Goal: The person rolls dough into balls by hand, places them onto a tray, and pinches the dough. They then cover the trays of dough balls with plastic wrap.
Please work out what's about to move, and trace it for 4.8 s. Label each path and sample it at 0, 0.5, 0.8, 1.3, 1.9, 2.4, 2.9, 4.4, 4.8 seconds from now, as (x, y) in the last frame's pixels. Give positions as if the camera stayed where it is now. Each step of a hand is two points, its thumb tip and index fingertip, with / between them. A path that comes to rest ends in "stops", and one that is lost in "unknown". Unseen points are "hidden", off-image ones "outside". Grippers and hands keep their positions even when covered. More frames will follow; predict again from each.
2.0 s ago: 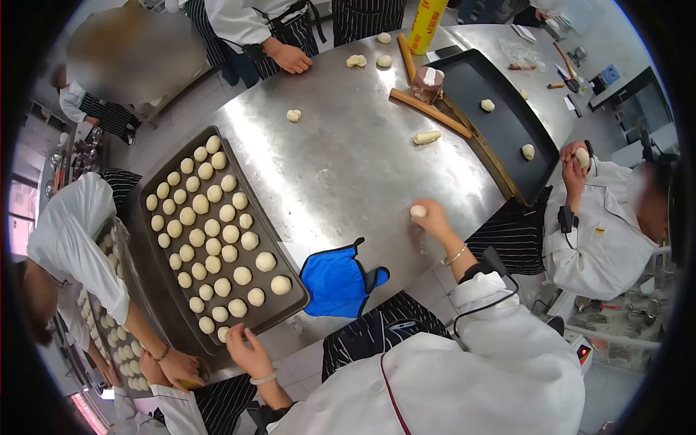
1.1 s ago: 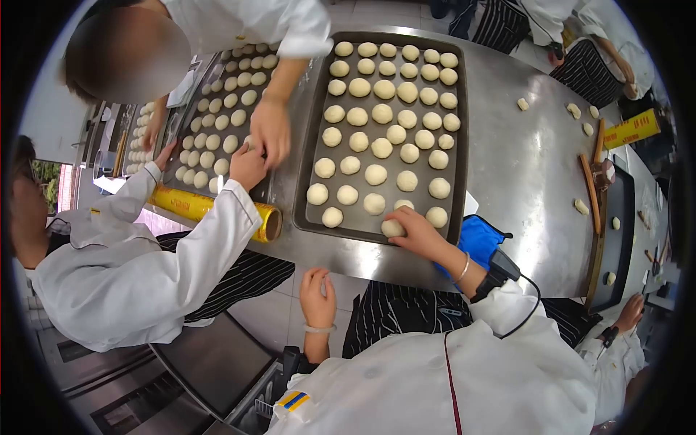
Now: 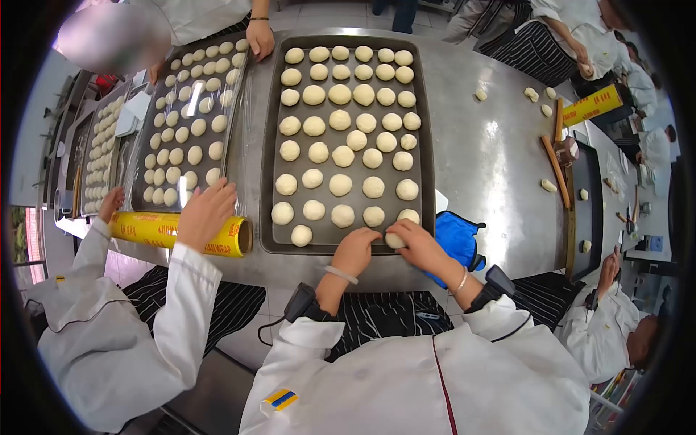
lumpy dough ball: (585, 246) (585, 246) (585, 246) (585, 246) (585, 246) (585, 246) (578, 245) (522, 184) (522, 184)
round dough ball: hidden hidden hidden (493, 116) (493, 116) (493, 116) (493, 116) (468, 113) (503, 189)
left hand: (368, 240)/(376, 234) (383, 241)/(385, 229) (392, 241)/(393, 227) (393, 248)/(392, 231) (480, 239)/(472, 226) (507, 237)/(504, 222) (497, 249)/(500, 236) (362, 262)/(360, 254) unknown
right hand: (400, 249)/(392, 229) (411, 233)/(399, 220) (410, 227)/(404, 218) (445, 234)/(443, 223) (578, 254)/(578, 255) (578, 242)/(582, 237) (580, 242)/(580, 245) (462, 117)/(464, 107) (500, 188)/(491, 177)

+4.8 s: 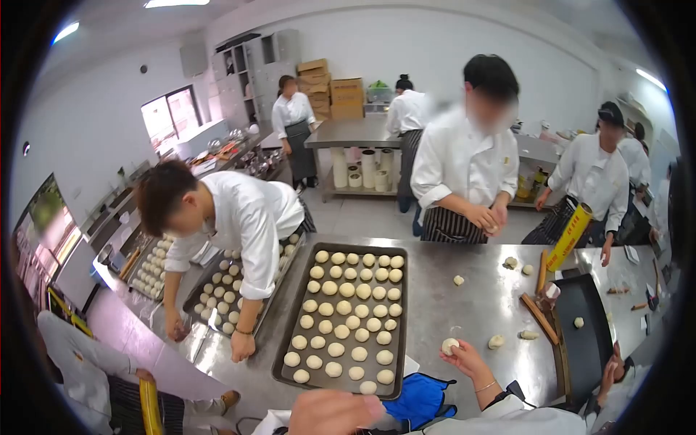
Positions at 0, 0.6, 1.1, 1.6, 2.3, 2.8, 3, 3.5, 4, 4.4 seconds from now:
round dough ball: (450, 347) (459, 378) (458, 395) (425, 389) (355, 386) (385, 388) stops
left hand: (371, 433)/(376, 432) (435, 260)/(439, 215) (418, 280)/(420, 241) (345, 381)/(349, 370) (293, 399)/(293, 387) (298, 397)/(303, 384) stops
right hand: (450, 347)/(446, 341) (456, 380)/(458, 368) (445, 396)/(452, 383) (417, 391)/(424, 382) (350, 391)/(357, 382) (391, 388)/(389, 380) (389, 391)/(387, 381) unknown

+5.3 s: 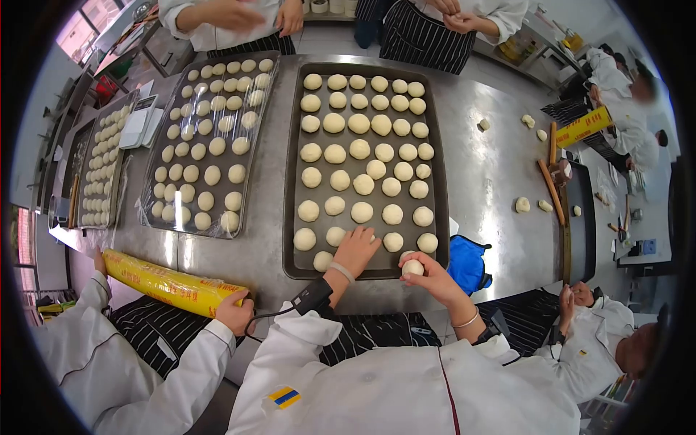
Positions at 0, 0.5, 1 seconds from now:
round dough ball: (412, 270) (374, 263) (375, 258)
left hand: (365, 251)/(376, 239) (365, 248)/(372, 234) (370, 273)/(371, 268)
right hand: (405, 276)/(403, 263) (372, 275)/(370, 255) (379, 266)/(379, 252)

